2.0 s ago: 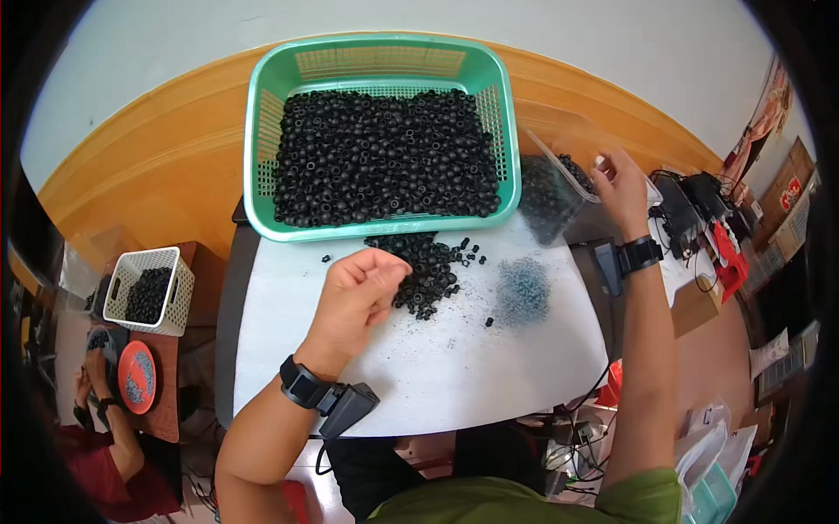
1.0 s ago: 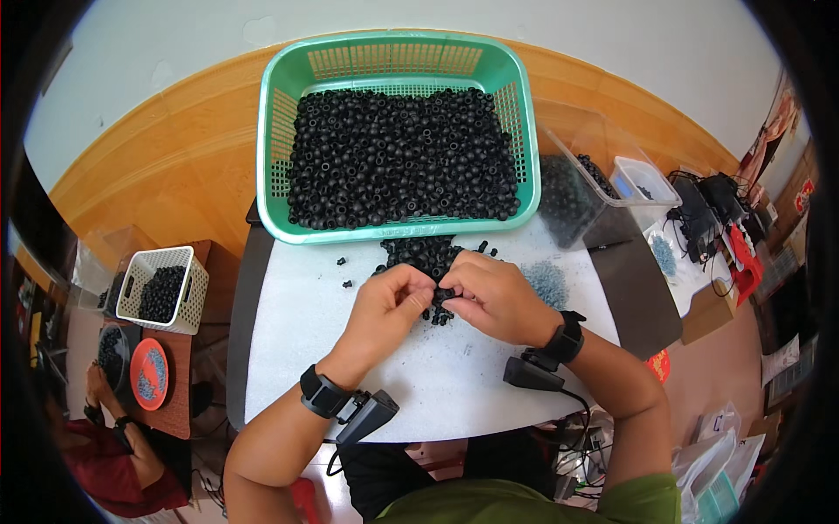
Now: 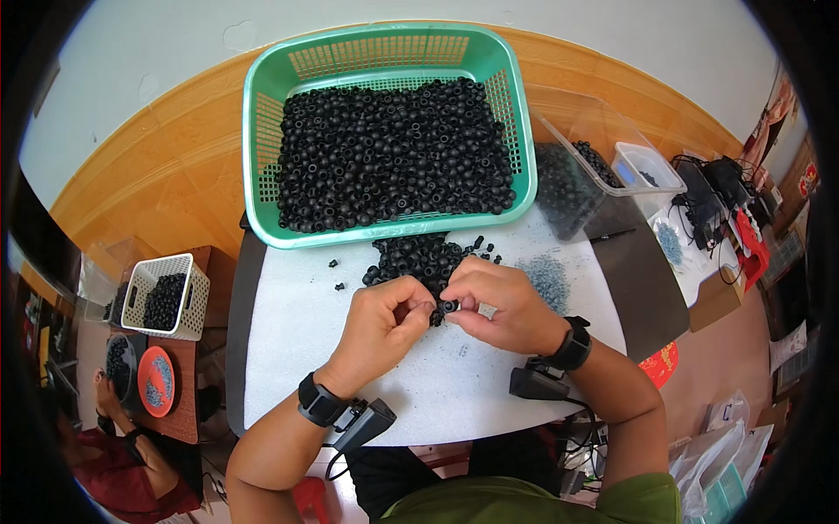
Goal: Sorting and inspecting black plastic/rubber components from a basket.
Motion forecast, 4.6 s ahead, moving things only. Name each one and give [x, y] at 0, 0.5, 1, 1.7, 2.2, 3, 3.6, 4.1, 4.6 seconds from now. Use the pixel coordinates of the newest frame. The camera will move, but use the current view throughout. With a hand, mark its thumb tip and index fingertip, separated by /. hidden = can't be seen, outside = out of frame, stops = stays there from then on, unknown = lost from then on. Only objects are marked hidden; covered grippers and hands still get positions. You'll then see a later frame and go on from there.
left hand: [424, 310]/[428, 309] [437, 320]/[434, 310] [432, 320]/[429, 316] [437, 317]/[435, 315] [427, 324]/[427, 331] [448, 317]/[455, 297] [439, 318]/[445, 303] [435, 319]/[439, 300] [452, 326]/[451, 311]
right hand: [458, 317]/[451, 301] [458, 318]/[446, 302] [452, 328]/[445, 307] [460, 320]/[448, 303] [460, 328]/[456, 314] [465, 311]/[455, 291] [461, 315]/[452, 301] [468, 349]/[470, 344] [461, 315]/[455, 304]

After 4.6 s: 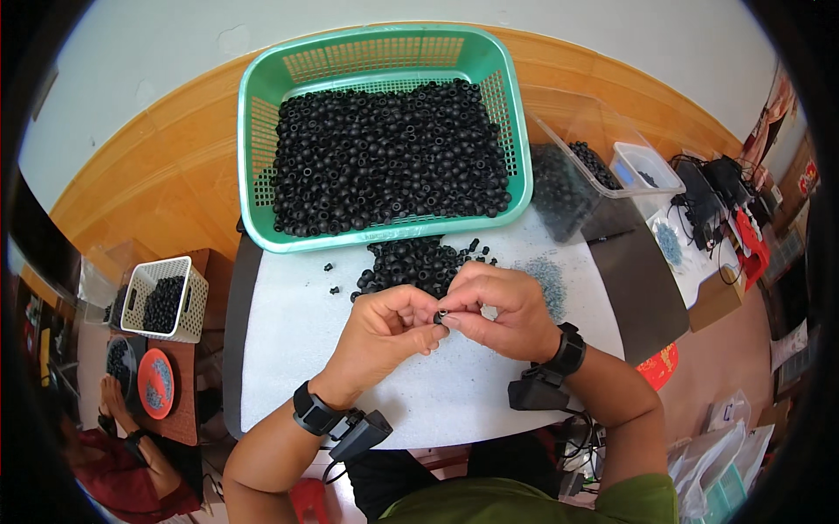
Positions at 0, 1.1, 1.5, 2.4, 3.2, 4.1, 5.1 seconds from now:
black round cap: [439, 317] [390, 266] [398, 272] [434, 313] [435, 314] [585, 171] hidden
left hand: [446, 330]/[445, 315] [385, 270]/[392, 262] [395, 277]/[401, 269] [431, 323]/[435, 309] [432, 323]/[434, 314] [373, 265]/[387, 270] [377, 260]/[383, 269]
right hand: [455, 318]/[449, 308] [419, 330]/[414, 325] [430, 327]/[432, 325] [453, 306]/[444, 299] [446, 322]/[442, 306] [573, 185]/[594, 169] [413, 342]/[415, 333]

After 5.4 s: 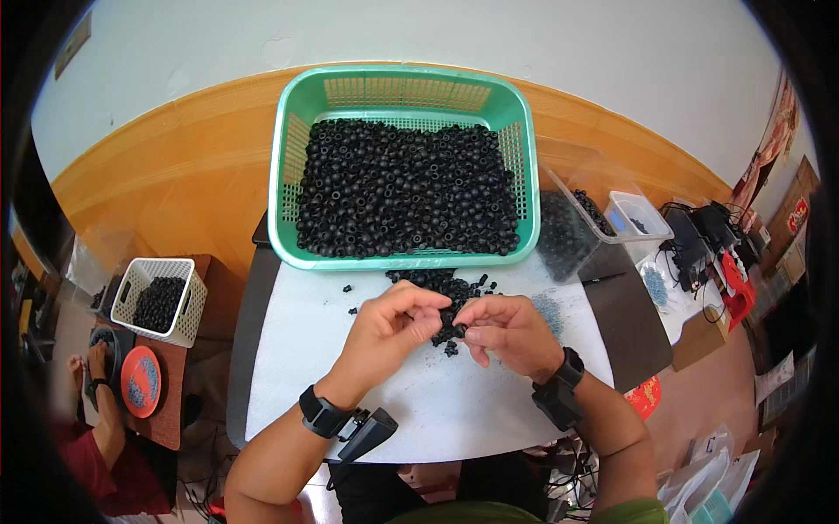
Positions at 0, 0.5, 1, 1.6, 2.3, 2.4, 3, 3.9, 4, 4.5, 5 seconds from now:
black round cap: [426, 343] [435, 314] [437, 328] [445, 333] [447, 331] [447, 331] [440, 322] [456, 343] stops
small black plug: [506, 351] [506, 351] [506, 351] [506, 351] hidden hidden hidden [481, 330] [479, 331] hidden hidden
left hand: [437, 318]/[444, 305] [439, 325]/[440, 312] [442, 335]/[443, 324] [448, 343]/[454, 328] [452, 341]/[455, 329] [452, 341]/[455, 329] [442, 330]/[446, 319] [459, 351]/[464, 337] [460, 352]/[464, 338] [462, 358]/[462, 346] [460, 352]/[461, 347]
right hand: [466, 334]/[457, 329] [486, 321]/[483, 320] [523, 358]/[524, 355] [493, 339]/[493, 334] [465, 334]/[458, 323] [465, 335]/[458, 323] [495, 356]/[493, 350] [480, 344]/[472, 336] [481, 338]/[476, 333] [475, 343]/[469, 335] [473, 347]/[466, 335]

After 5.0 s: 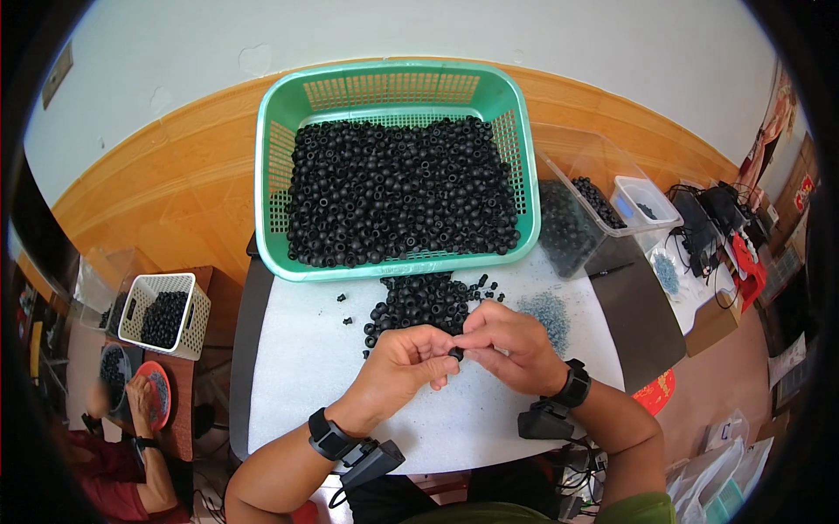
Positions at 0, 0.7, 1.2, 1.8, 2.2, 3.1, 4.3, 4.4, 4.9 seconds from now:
black round cap: hidden hidden hidden hidden hidden [416, 343] [435, 334] [437, 335] [423, 334]
left hand: [456, 361]/[457, 356] [457, 371]/[464, 364] [314, 268]/[347, 264] [256, 249]/[283, 252] [290, 255]/[308, 263] [412, 350]/[417, 334] [431, 337]/[439, 327] [431, 339]/[439, 329] [421, 344]/[429, 330]
right hand: [469, 356]/[461, 344] [461, 376]/[459, 362] [617, 198]/[619, 180] [352, 366]/[334, 331] [384, 357]/[372, 337] [500, 319]/[499, 312] [447, 342]/[447, 329] [448, 345]/[450, 332] [485, 365]/[489, 355]

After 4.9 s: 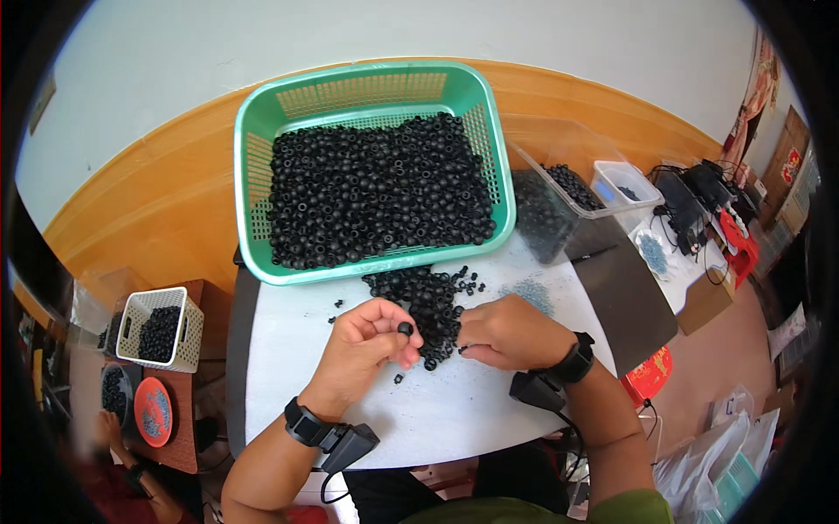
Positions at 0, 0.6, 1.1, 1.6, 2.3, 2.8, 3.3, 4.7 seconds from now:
black round cap: [405, 329] [413, 347] [434, 350] [432, 348] [427, 344] [430, 347] [428, 341] [426, 349]
left hand: [404, 339]/[410, 324] [413, 356]/[414, 346] [437, 363]/[439, 349] [438, 362]/[437, 343] [425, 352]/[428, 341] [429, 357]/[433, 344] [425, 349]/[430, 338] [430, 358]/[422, 354]
right hand: [471, 356]/[473, 345] [493, 329]/[491, 328] [457, 353]/[457, 348] [446, 351]/[453, 349] [489, 350]/[488, 341] [441, 342]/[444, 331] [445, 342]/[436, 333] [432, 355]/[434, 347]

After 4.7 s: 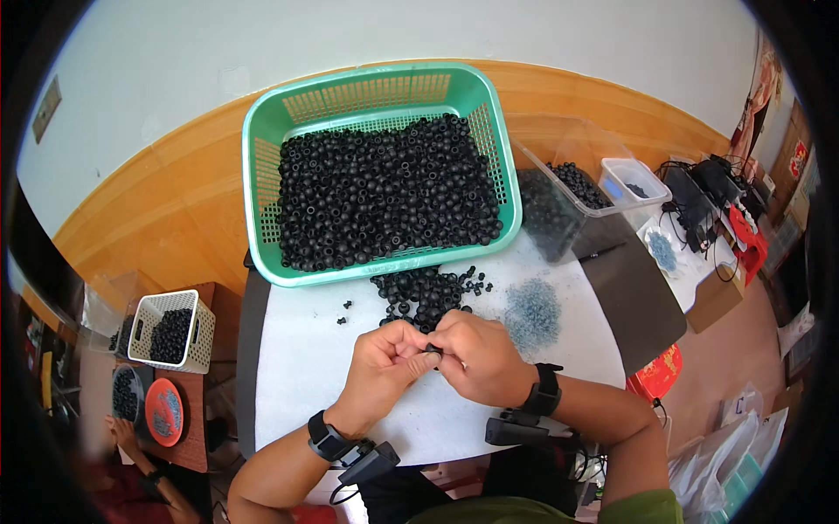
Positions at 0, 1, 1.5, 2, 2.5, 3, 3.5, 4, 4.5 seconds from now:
black round cap: [433, 348] [461, 325] hidden hidden hidden hidden hidden hidden hidden
black round cap: hidden hidden [440, 363] [438, 362] [441, 361] [442, 351] [422, 341] [431, 347] [446, 351]
left hand: [436, 357]/[429, 352] [421, 335]/[423, 338] [375, 294]/[388, 304] [395, 309]/[403, 317] [411, 321]/[416, 328] [441, 362]/[442, 347] [423, 349]/[429, 333] [433, 353]/[439, 340] [448, 354]/[446, 354]
right hand: [439, 354]/[440, 346] [464, 327]/[474, 313] [580, 186]/[583, 176] [445, 370]/[446, 362] [452, 364]/[452, 359] [461, 341]/[455, 333] [497, 318]/[495, 317] [487, 334]/[492, 326] [457, 358]/[460, 349]

